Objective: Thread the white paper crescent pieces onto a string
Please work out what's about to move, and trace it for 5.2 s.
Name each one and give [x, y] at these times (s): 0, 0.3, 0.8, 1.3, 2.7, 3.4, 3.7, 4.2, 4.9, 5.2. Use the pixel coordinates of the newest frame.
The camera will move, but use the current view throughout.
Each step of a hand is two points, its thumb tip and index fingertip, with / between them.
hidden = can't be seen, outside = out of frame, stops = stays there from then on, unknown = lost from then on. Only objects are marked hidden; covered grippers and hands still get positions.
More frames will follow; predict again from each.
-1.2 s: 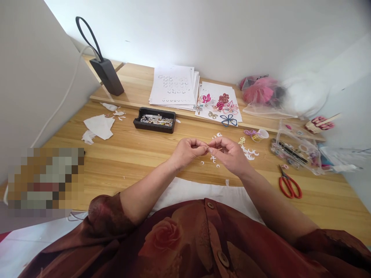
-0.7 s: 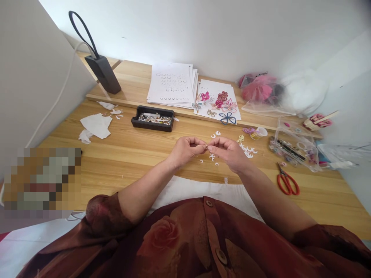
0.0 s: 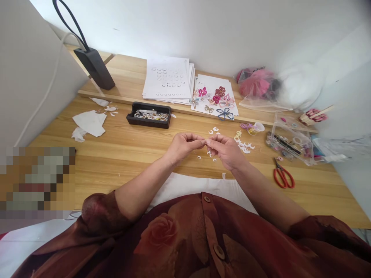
left hand: [208, 142]/[204, 142] [207, 139]/[203, 141] [206, 134]/[199, 137] [208, 136]/[203, 139] [204, 139]/[201, 142] [207, 136]/[201, 139] [204, 134]/[199, 137] [205, 139]/[201, 141] stops
right hand: [204, 141]/[208, 145] [203, 140]/[207, 140] [205, 138]/[209, 126] [200, 138]/[204, 130] [209, 141]/[206, 144] [203, 139]/[206, 140] [202, 142]/[204, 144] [207, 138]/[207, 139] [202, 141]/[205, 143] [205, 142]/[204, 144]

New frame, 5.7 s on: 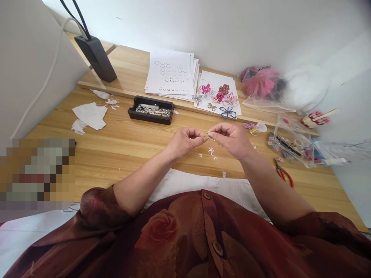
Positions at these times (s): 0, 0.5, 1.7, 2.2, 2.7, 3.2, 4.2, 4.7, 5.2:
small paper crescent with yellow thread: [208, 136] [204, 137] [205, 137] [209, 137] [203, 134] [205, 138] [216, 166] [215, 171] [216, 164]
left hand: [210, 138]/[204, 140] [206, 133]/[201, 136] [206, 135]/[202, 137] [211, 140]/[205, 142] [206, 131]/[201, 134] [206, 136]/[203, 138] [222, 166]/[211, 165] [217, 171]/[211, 171] [215, 166]/[212, 165]
right hand: [207, 134]/[209, 135] [205, 141]/[207, 143] [207, 142]/[207, 144] [208, 135]/[211, 137] [203, 137]/[205, 138] [209, 142]/[208, 144] [220, 171]/[220, 164] [217, 176]/[217, 172] [220, 169]/[220, 169]

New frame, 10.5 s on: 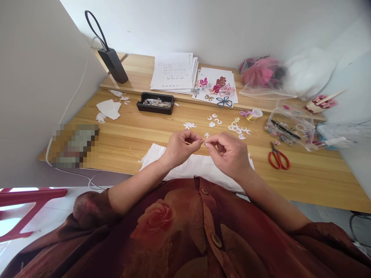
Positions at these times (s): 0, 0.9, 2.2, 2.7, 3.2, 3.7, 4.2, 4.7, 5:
left hand: [204, 141]/[200, 143] [205, 136]/[198, 138] [202, 134]/[197, 136] [204, 142]/[199, 144] [203, 135]/[197, 137] [203, 141]/[199, 143] [204, 135]/[197, 137] [202, 138]/[197, 140] [204, 140]/[198, 141]
right hand: [209, 143]/[206, 145] [202, 142]/[202, 144] [204, 141]/[201, 144] [205, 135]/[205, 136] [201, 142]/[202, 145] [207, 134]/[205, 137] [201, 138]/[203, 142] [205, 137]/[204, 140] [202, 133]/[204, 135]

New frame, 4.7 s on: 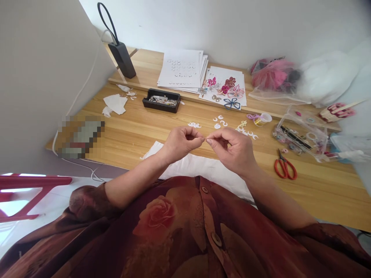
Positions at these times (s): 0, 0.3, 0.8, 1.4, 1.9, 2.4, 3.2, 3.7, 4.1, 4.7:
left hand: [206, 141]/[201, 142] [208, 143]/[202, 144] [207, 132]/[200, 134] [211, 142]/[204, 143] [208, 135]/[201, 137] [208, 142]/[203, 143] [206, 133]/[200, 135] [210, 138]/[204, 139] stops
right hand: [210, 140]/[208, 142] [206, 136]/[208, 137] [206, 140]/[206, 144] [209, 134]/[211, 137] [203, 141]/[207, 144] [213, 142]/[211, 145] [203, 138]/[206, 141] [213, 134]/[211, 137] [206, 132]/[209, 134] [211, 138]/[210, 141]

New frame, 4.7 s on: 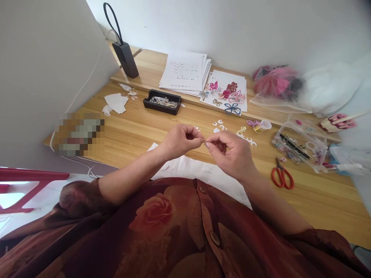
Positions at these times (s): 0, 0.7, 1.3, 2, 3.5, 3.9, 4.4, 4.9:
small paper crescent with yellow thread: [205, 141] [201, 137] [205, 139] [202, 138] [205, 126] stops
left hand: [205, 142]/[200, 142] [204, 134]/[198, 135] [205, 143]/[201, 143] [203, 137]/[198, 137] [207, 126]/[202, 129] [204, 126]/[203, 128] [208, 130]/[204, 131] [209, 129]/[205, 129]
right hand: [209, 144]/[207, 147] [201, 139]/[204, 143] [206, 136]/[207, 139] [205, 142]/[205, 144] [206, 124]/[207, 129] [206, 126]/[207, 130] [208, 125]/[208, 130] [208, 125]/[210, 129]

